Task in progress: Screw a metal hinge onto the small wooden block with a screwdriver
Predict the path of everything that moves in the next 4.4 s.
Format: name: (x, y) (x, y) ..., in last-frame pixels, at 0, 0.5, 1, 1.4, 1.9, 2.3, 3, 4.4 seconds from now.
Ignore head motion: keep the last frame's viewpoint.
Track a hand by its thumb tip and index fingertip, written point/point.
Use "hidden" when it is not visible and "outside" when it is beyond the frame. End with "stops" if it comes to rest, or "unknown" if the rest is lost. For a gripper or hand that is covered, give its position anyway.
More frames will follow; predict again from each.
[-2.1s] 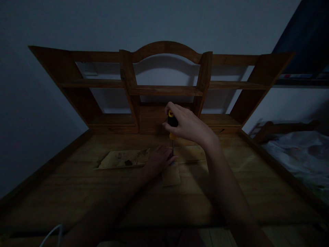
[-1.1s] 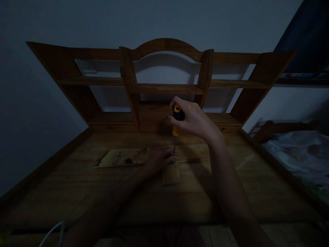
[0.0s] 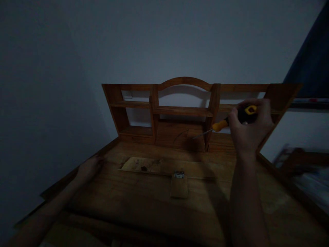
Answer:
black and yellow screwdriver: (232, 119) (204, 127) (182, 141) (179, 145) stops
right hand: (235, 110)/(240, 105) (201, 117)/(208, 111) (178, 137)/(180, 133) (174, 140)/(177, 138) (174, 140)/(176, 137) (173, 140)/(176, 137) (170, 135)/(178, 132) (174, 141)/(173, 135)

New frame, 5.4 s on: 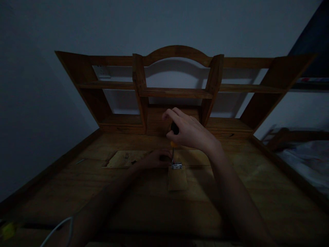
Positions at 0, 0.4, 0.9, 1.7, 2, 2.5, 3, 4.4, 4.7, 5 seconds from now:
right hand: (172, 131)/(165, 120) (173, 131)/(166, 123) (171, 131)/(165, 121) (171, 130)/(170, 124) (171, 129)/(170, 125) (171, 128)/(168, 123) stops

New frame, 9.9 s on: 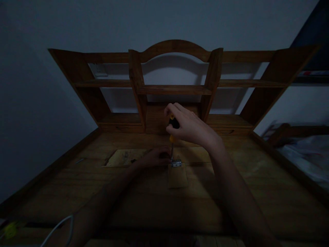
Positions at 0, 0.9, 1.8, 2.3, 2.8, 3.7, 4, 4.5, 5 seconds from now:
right hand: (171, 125)/(167, 118) (172, 125)/(166, 116) (170, 126)/(166, 119) (170, 126)/(166, 118) (168, 126)/(166, 118) (167, 128)/(162, 118) stops

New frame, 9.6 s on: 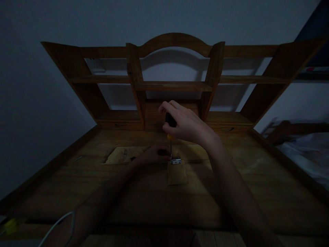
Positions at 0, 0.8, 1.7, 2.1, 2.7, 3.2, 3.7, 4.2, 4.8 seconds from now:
black and yellow screwdriver: (170, 128) (168, 127) (170, 128) (171, 127) (173, 127) (173, 125) (188, 115) (190, 114) (185, 117)
left hand: (172, 159)/(172, 156) (172, 159)/(173, 156) (172, 159)/(172, 156) (172, 159)/(173, 157) (172, 159)/(173, 158) (172, 158)/(173, 158) (172, 159)/(172, 157) (172, 154)/(171, 155) (170, 149)/(171, 149)
right hand: (168, 123)/(161, 115) (165, 124)/(161, 114) (168, 125)/(160, 113) (169, 125)/(163, 112) (172, 124)/(166, 113) (172, 121)/(166, 110) (188, 110)/(183, 98) (191, 110)/(186, 97) (181, 113)/(179, 103)

